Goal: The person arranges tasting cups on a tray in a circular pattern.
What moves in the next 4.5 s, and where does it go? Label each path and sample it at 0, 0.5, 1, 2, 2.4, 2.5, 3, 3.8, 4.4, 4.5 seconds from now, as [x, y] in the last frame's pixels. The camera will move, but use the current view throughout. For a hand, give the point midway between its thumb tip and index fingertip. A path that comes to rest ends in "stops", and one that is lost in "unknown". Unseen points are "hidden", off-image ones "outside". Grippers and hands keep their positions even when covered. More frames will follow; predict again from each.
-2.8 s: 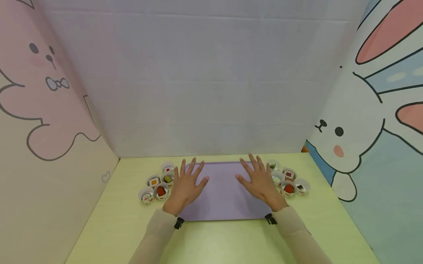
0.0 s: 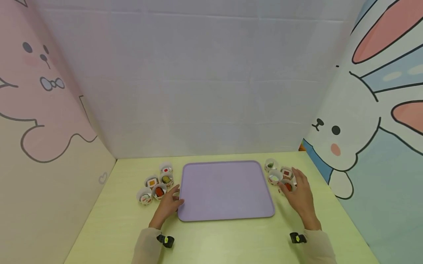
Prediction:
right hand: [285, 176] [290, 180] [291, 183] [289, 186] [287, 186] [287, 186] [285, 185] [284, 187] [282, 181] [281, 179]

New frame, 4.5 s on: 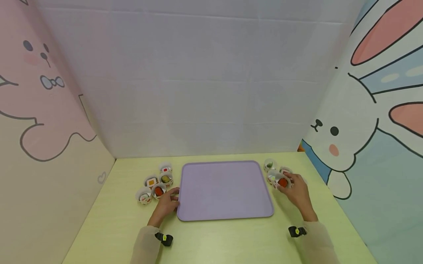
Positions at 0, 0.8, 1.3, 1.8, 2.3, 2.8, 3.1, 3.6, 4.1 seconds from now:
tasting cup with orange-red roe sushi: [282, 183] [266, 171] [251, 168] [238, 166] [232, 164] [226, 165] [225, 166] stops
right hand: [280, 179] [264, 169] [248, 165] [235, 164] [228, 163] [224, 163] stops

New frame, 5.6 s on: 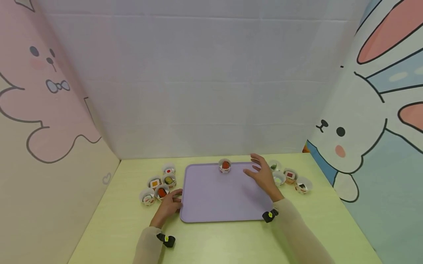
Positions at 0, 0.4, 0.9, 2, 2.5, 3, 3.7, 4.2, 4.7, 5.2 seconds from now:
tasting cup with white and dark rice ball: [303, 186] [303, 186] [303, 186] [303, 186] [303, 186] [303, 185] [304, 186] [307, 179] [301, 171] [290, 166]
right hand: [246, 162] [260, 164] [281, 168] [312, 177] [306, 181] [304, 184] [303, 185] [308, 177] [300, 169] [289, 165]

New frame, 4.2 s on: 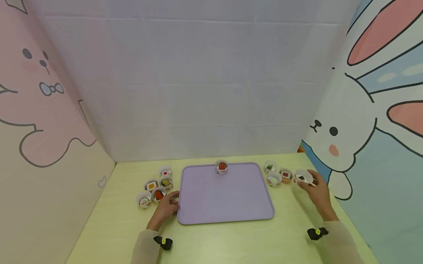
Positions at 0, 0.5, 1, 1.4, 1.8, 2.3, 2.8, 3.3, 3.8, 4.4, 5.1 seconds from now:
tasting cup with white and dark rice ball: [303, 177] [296, 170] [286, 166] [275, 165] [264, 163] [251, 165] [243, 167] [238, 169] [236, 171] stops
right hand: [303, 176] [296, 168] [285, 164] [273, 163] [263, 162] [250, 164] [241, 166] [236, 168] [235, 170] [233, 169] [236, 165]

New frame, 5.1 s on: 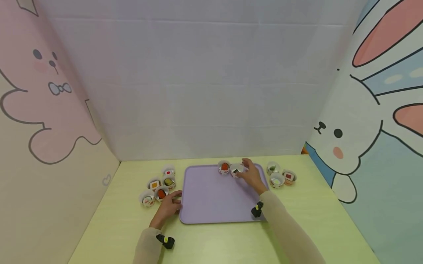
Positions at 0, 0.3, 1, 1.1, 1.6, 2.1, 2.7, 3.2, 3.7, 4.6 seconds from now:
right hand: [239, 166] [238, 163] [245, 160] [248, 160] [260, 162] [276, 159] [294, 161] [297, 168] [294, 173] [287, 175]

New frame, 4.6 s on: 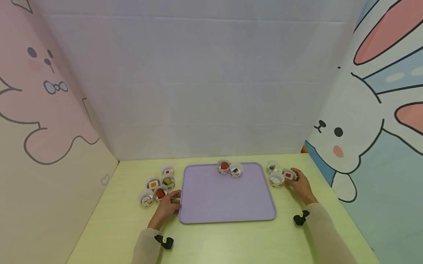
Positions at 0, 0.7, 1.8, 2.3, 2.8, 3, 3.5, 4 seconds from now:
tasting cup with square red-centered sushi: [289, 175] [294, 175] [291, 164] [279, 165] [268, 169] [263, 171] [255, 175] [248, 179]
right hand: [287, 174] [292, 172] [290, 161] [278, 163] [266, 167] [261, 169] [253, 174] [246, 177]

